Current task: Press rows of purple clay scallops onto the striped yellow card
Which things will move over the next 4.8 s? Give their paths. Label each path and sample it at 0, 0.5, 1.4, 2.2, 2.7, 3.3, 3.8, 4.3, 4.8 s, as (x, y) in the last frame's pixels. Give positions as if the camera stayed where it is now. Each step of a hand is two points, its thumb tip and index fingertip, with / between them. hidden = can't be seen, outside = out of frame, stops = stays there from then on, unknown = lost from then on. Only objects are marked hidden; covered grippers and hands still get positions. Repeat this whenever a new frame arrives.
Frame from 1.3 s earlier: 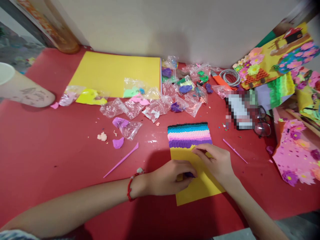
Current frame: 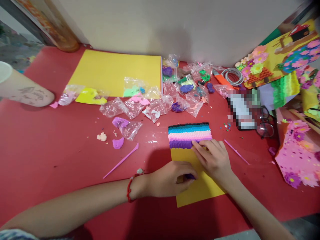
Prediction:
purple clay lump: (190, 177) (190, 177) (191, 172) (190, 166) (189, 167) (189, 167) (188, 167) (189, 166) (190, 163)
left hand: (192, 180)/(199, 184) (193, 181)/(198, 183) (192, 175)/(199, 175) (198, 169)/(193, 165) (198, 171)/(193, 166) (199, 171)/(193, 166) (199, 171)/(192, 165) (198, 171)/(193, 165) (199, 167)/(194, 163)
right hand: (196, 148)/(193, 143) (198, 153)/(191, 143) (207, 171)/(197, 161) (199, 169)/(195, 172) (206, 148)/(204, 149) (200, 147)/(199, 148) (197, 142)/(193, 142) (204, 150)/(194, 142) (206, 153)/(195, 145)

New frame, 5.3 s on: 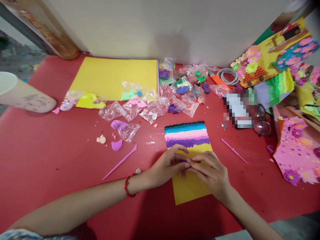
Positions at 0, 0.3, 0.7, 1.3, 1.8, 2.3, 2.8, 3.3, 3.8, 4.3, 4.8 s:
left hand: (192, 163)/(188, 155) (193, 164)/(188, 161) (191, 169)/(190, 167) (189, 170)/(189, 167) (190, 170)/(190, 167) (189, 170)/(190, 167) (190, 171)/(191, 170) (193, 168)/(190, 161) (191, 171)/(190, 170) stops
right hand: (192, 165)/(185, 165) (208, 155)/(203, 154) (204, 151)/(203, 153) (201, 146)/(196, 145) (197, 144)/(194, 143) (203, 149)/(196, 142) (204, 154)/(194, 145) (194, 170)/(189, 168) (210, 147)/(204, 146) (204, 145)/(202, 146) (204, 145)/(200, 144)

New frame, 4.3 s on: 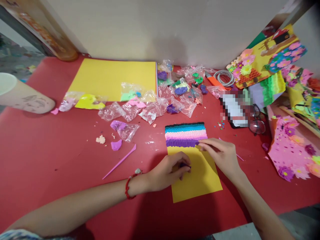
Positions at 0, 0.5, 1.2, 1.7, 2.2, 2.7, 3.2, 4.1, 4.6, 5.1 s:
left hand: (190, 170)/(189, 168) (188, 169)/(189, 168) (189, 170)/(189, 168) (189, 169)/(189, 168) (190, 168)/(189, 166) (191, 165)/(188, 161) (189, 168)/(188, 168) (188, 169)/(189, 170) (189, 169)/(191, 170) (189, 166)/(190, 161)
right hand: (202, 144)/(200, 145) (202, 143)/(198, 143) (198, 145)/(194, 143) (203, 152)/(196, 143) (206, 162)/(199, 156) (204, 157)/(201, 160) (215, 143)/(209, 142) (199, 144)/(197, 144) (200, 150)/(196, 145) (197, 167)/(192, 161)

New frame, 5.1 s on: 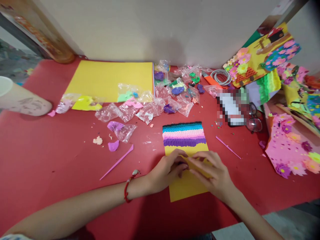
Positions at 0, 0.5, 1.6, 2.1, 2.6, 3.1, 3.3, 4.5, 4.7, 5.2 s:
purple clay lump: (179, 164) (179, 163) (179, 164) (179, 162) (179, 161) (187, 169) (190, 173) hidden hidden hidden
left hand: (186, 165)/(187, 160) (187, 166)/(186, 164) (187, 166)/(187, 165) (186, 164)/(186, 159) (190, 163)/(186, 162) (207, 173)/(198, 161) (193, 174)/(197, 172) (201, 172)/(202, 158) stops
right hand: (194, 166)/(189, 159) (208, 148)/(202, 148) (199, 150)/(195, 145) (196, 169)/(190, 161) (199, 165)/(194, 165) (208, 171)/(203, 175) (223, 160)/(218, 159) (204, 136)/(203, 137) (205, 134)/(199, 134) (200, 134)/(197, 134)

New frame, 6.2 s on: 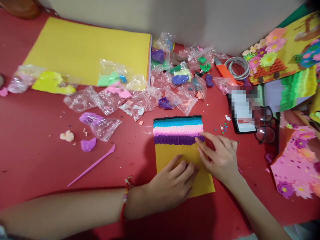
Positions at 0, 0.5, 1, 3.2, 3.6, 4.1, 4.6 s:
left hand: (194, 185)/(197, 170) (194, 185)/(197, 168) (184, 165)/(195, 153) unknown
right hand: (201, 146)/(196, 140) (208, 155)/(200, 153) (198, 173)/(192, 166) (213, 151)/(215, 147) (210, 144)/(206, 142) (204, 142)/(200, 140) (209, 148)/(201, 139)

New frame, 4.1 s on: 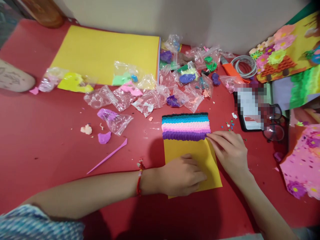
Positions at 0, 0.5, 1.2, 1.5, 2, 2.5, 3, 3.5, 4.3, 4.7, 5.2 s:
left hand: (200, 181)/(200, 187) (200, 179)/(199, 185) (200, 177)/(206, 178) (201, 164)/(212, 154) (209, 166)/(208, 167) (208, 168)/(205, 166) (206, 167)/(204, 166) (206, 168)/(204, 166) (204, 157)/(204, 159) (208, 164)/(200, 166) (199, 167)/(204, 165)
right hand: (211, 138)/(206, 136) (215, 144)/(207, 135) (224, 153)/(215, 150) (205, 168)/(201, 161) (208, 165)/(205, 165) (221, 147)/(221, 147) (218, 140)/(212, 137) (214, 139)/(209, 136) (206, 158)/(206, 158) (204, 163)/(202, 164) (221, 150)/(222, 150)

